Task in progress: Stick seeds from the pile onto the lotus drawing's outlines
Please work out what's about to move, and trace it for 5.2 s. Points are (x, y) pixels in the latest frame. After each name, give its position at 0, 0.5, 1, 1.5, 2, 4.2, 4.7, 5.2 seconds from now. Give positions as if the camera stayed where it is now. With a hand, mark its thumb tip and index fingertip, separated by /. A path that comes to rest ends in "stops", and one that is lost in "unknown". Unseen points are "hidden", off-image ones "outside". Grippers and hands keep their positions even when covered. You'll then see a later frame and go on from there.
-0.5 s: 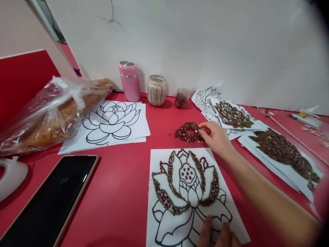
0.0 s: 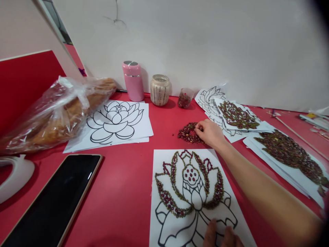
small seed: (195, 129) (201, 145) (185, 178) (184, 178) (187, 173) hidden hidden hidden
small seed: hidden hidden hidden hidden hidden hidden (196, 128) (205, 134)
right hand: (197, 129)/(197, 131) (205, 148)/(204, 150) (189, 179)/(188, 182) (188, 179)/(187, 183) (193, 175)/(190, 174) (203, 130)/(201, 131) (198, 127)/(199, 132) (208, 135)/(205, 138)

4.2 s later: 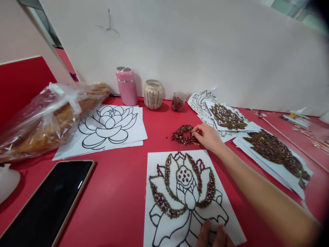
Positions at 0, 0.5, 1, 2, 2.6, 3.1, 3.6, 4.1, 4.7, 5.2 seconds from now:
small seed: hidden (189, 131) (197, 136) (180, 181) (182, 176) (181, 180) hidden hidden hidden hidden
small seed: hidden hidden hidden hidden hidden hidden hidden hidden (193, 125) (185, 182)
right hand: (195, 133)/(194, 133) (191, 130)/(192, 134) (199, 137)/(197, 140) (184, 180)/(183, 184) (188, 178)/(185, 179) (185, 180)/(183, 183) (197, 164)/(193, 159) (192, 130)/(191, 133) (195, 128)/(193, 130) (191, 182)/(188, 184)

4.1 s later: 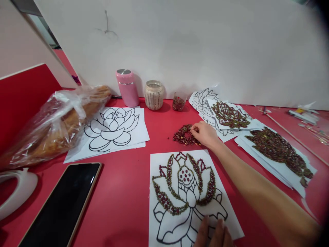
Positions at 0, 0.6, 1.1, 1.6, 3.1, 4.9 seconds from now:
small seed: hidden (194, 126) (187, 181) (184, 182) (184, 178) hidden
left hand: (239, 243)/(230, 237) outside/(235, 244) outside/(237, 239) outside/(235, 237) (232, 242)/(238, 229) (230, 239)/(230, 238)
right hand: (193, 130)/(193, 133) (196, 129)/(194, 130) (192, 182)/(189, 184) (189, 182)/(186, 185) (189, 181)/(188, 177) (206, 133)/(205, 139)

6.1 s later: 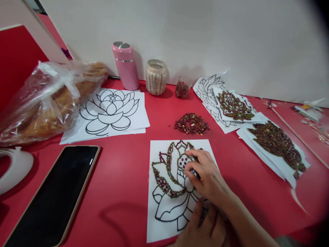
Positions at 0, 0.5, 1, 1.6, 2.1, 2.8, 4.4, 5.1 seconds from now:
small seed: hidden hidden hidden (198, 125) (191, 164) (187, 170) hidden hidden
left hand: (224, 230)/(225, 218) (224, 229)/(223, 220) (225, 222)/(223, 218) (225, 223)/(224, 223) (227, 229)/(222, 218) (224, 229)/(224, 220) (74, 184)/(32, 171) (80, 179)/(45, 161)
right hand: (189, 171)/(188, 174) (203, 162)/(198, 161) (206, 129)/(203, 127) (200, 124)/(200, 128) (196, 165)/(194, 167) (191, 170)/(188, 174) (200, 125)/(199, 126) (198, 125)/(198, 127)

